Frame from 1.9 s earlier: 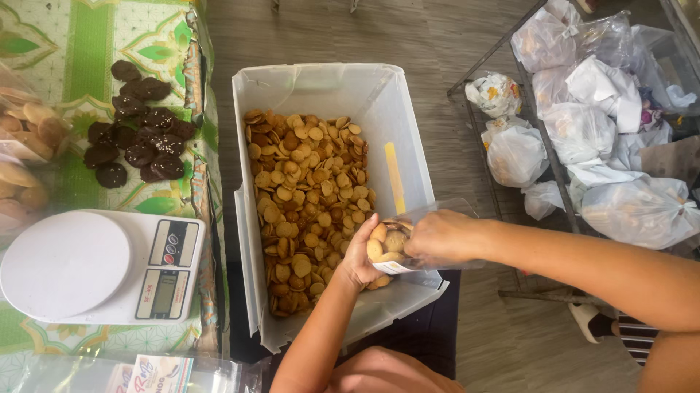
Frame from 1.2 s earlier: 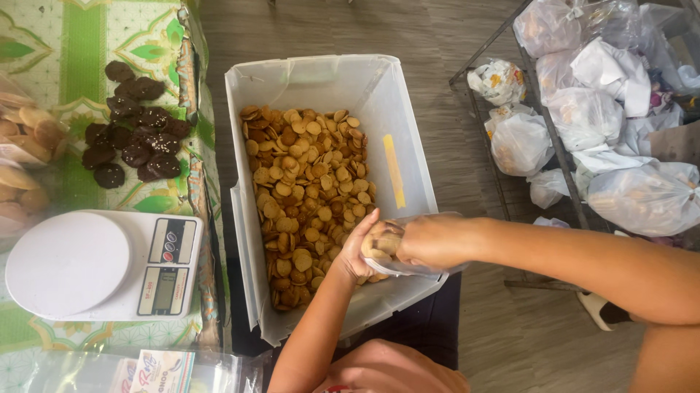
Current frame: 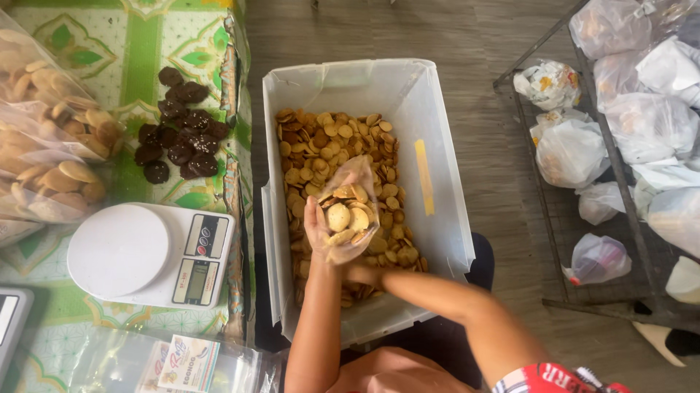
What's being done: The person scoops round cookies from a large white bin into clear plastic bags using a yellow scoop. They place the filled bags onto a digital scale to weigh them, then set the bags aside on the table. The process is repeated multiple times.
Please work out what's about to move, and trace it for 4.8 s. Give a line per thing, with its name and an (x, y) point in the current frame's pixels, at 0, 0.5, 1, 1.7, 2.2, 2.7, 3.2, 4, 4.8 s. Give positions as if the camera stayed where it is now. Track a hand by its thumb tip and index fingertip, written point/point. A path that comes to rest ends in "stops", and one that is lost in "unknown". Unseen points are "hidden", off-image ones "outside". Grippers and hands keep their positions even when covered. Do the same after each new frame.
clear labeled bag filled with cookies: (347, 214) (363, 231) (362, 203) (368, 207) (383, 224) (395, 225) (397, 230) (404, 221) (398, 234)
handful of round golden cookies: hidden hidden (429, 175) (395, 189) (388, 221) hidden hidden hidden hidden
left hand: (309, 197)/(352, 180) (316, 199)/(363, 187) (312, 197)/(351, 187) (322, 196)/(359, 185) (345, 201)/(373, 187) (352, 207)/(379, 189) (353, 205)/(382, 191) (353, 202)/(381, 190) (357, 204)/(396, 203)
right hand: (339, 279)/(340, 272) (361, 281)/(357, 276) (432, 178)/(429, 155) (399, 198)/(392, 190) (395, 231)/(381, 215) (420, 220)/(408, 198) (413, 220)/(406, 206) (437, 232)/(444, 227) (423, 231)/(391, 220)

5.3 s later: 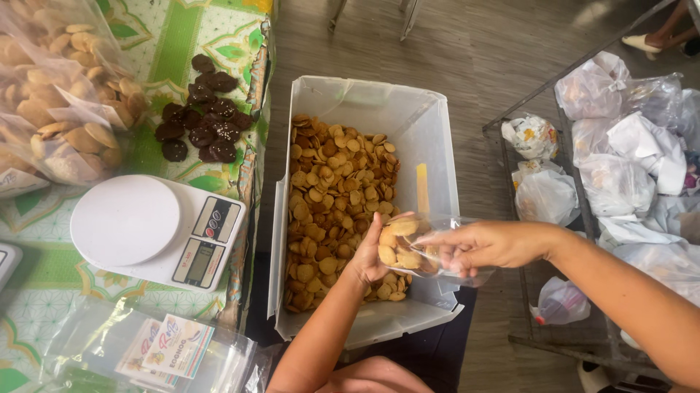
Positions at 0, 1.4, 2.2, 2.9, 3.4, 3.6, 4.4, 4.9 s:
clear labeled bag filled with cookies: (416, 246) (424, 244) (421, 250) (417, 241) (417, 240) (415, 238) (400, 217) (385, 221)
left hand: (373, 211)/(414, 214) (391, 220)/(425, 231) (395, 223)/(422, 235) (387, 229)/(410, 215) (386, 234)/(403, 208) (379, 217)/(415, 219) (350, 206)/(406, 206) (347, 204)/(402, 214)
right hand: (445, 267)/(411, 244) (444, 257)/(449, 250) (440, 253)/(445, 249) (444, 238)/(445, 232) (442, 233)/(450, 234) (442, 236)/(439, 239) (440, 243)/(447, 231) (423, 246)/(433, 237)

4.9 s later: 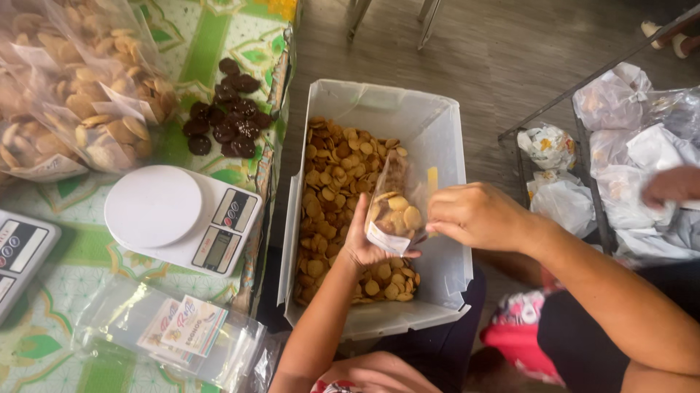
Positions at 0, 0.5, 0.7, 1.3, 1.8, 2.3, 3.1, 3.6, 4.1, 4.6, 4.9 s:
clear labeled bag filled with cookies: (396, 213) (397, 209) (345, 195) (113, 195) (118, 191) stops
single round golden cookie: hidden hidden hidden hidden hidden hidden hidden (98, 168) (95, 101) hidden hidden
left hand: (360, 196)/(412, 208) (364, 199)/(404, 199) (401, 217)/(411, 223) (422, 274)/(413, 252) (428, 288)/(418, 253) (427, 289)/(418, 250) (425, 283)/(419, 250) (422, 285)/(418, 254) stops
right hand: (432, 231)/(441, 223) (420, 226)/(428, 217) (348, 199)/(357, 188) (88, 211)/(85, 191) (38, 257)/outside (14, 168)/(3, 164) (141, 204)/(138, 186) (99, 155)/(104, 158) (109, 87)/(113, 71) (247, 181)/(192, 114) (131, 189)/(114, 162)

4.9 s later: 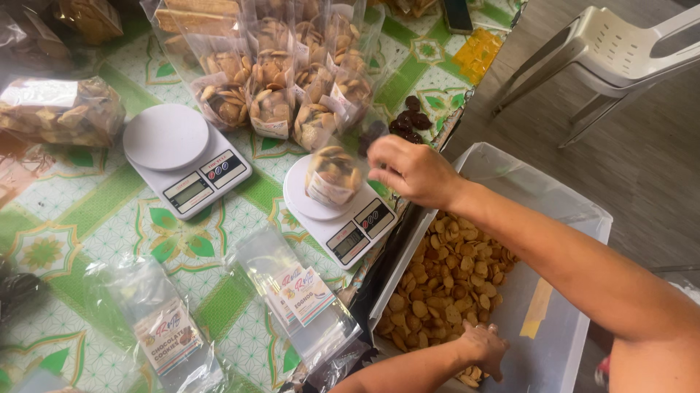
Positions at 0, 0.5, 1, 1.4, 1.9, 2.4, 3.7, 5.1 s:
clear labeled bag filled with cookies: (337, 170) (465, 81) (405, 72) stops
left hand: (500, 384)/(505, 346) (505, 368)/(515, 353) (517, 392)/(523, 352) outside/(540, 372) outside outside (402, 294)/(376, 231) (537, 337)/(530, 366)
right hand: (369, 179)/(369, 156) (440, 44)/(450, 42) (441, 80)/(429, 50) (540, 172)/(533, 162) (539, 197)/(541, 192) (545, 227)/(551, 224) (502, 352)/(505, 342) (537, 370)/(528, 381)

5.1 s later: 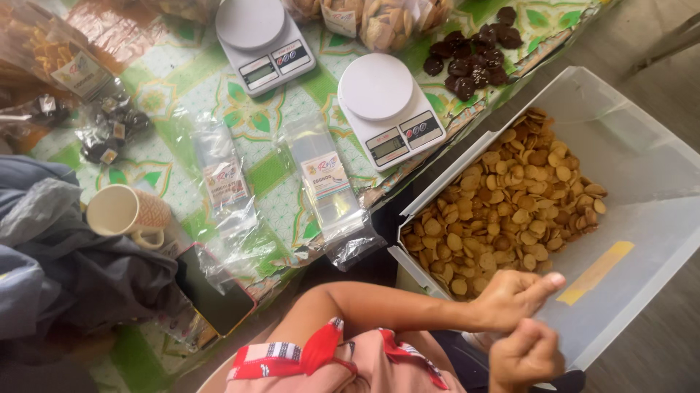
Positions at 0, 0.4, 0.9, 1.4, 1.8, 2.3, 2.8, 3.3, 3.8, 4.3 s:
empty clear labeled bag: hidden hidden (546, 287) (525, 327) (523, 331) (518, 336) (520, 342) (528, 331) (517, 332) (516, 337)
left hand: (553, 283)/(536, 311) (526, 269)/(511, 305) (529, 299)/(522, 292) (533, 338)/(547, 321) (530, 348)/(535, 338) (532, 339)/(541, 331) (533, 317)/(544, 302) (538, 338)/(548, 317) (543, 333)/(544, 317) (540, 320)/(545, 310)
right hand: (541, 316)/(530, 327) (536, 301)/(523, 323) (559, 320)/(586, 317) (533, 341)/(571, 322) (544, 334)/(524, 304) (544, 348)/(551, 325) (540, 338)/(564, 339) (523, 324)/(548, 332) (516, 321)/(563, 315) (531, 336)/(555, 314)

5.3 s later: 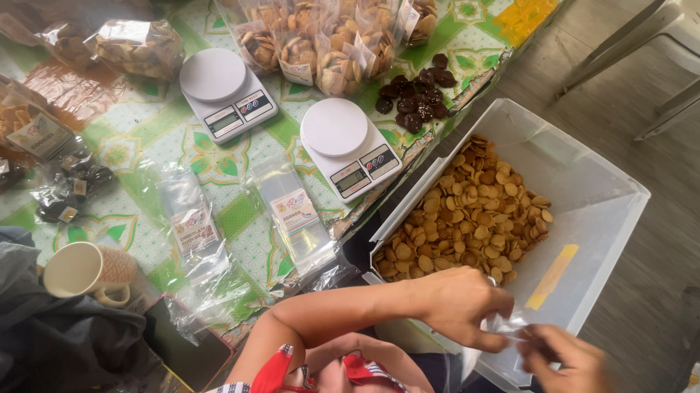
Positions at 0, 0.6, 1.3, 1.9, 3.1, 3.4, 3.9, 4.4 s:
empty clear labeled bag: (490, 336) (505, 274) (498, 268) (465, 269) (493, 331) (493, 324) (497, 343) (493, 349)
left hand: (500, 338)/(497, 316) (491, 279)/(499, 271) (476, 303)/(506, 292) (489, 335)/(514, 315) (489, 316)/(514, 301) (482, 326)/(507, 273) (483, 333)/(512, 288) (497, 335)/(512, 301)
right hand: (525, 337)/(524, 329) (503, 292)/(505, 290) (527, 307)/(528, 295) (454, 294)/(461, 275) (467, 320)/(470, 304) (456, 317)/(472, 299) (455, 320)/(454, 297) (451, 329)/(455, 309)

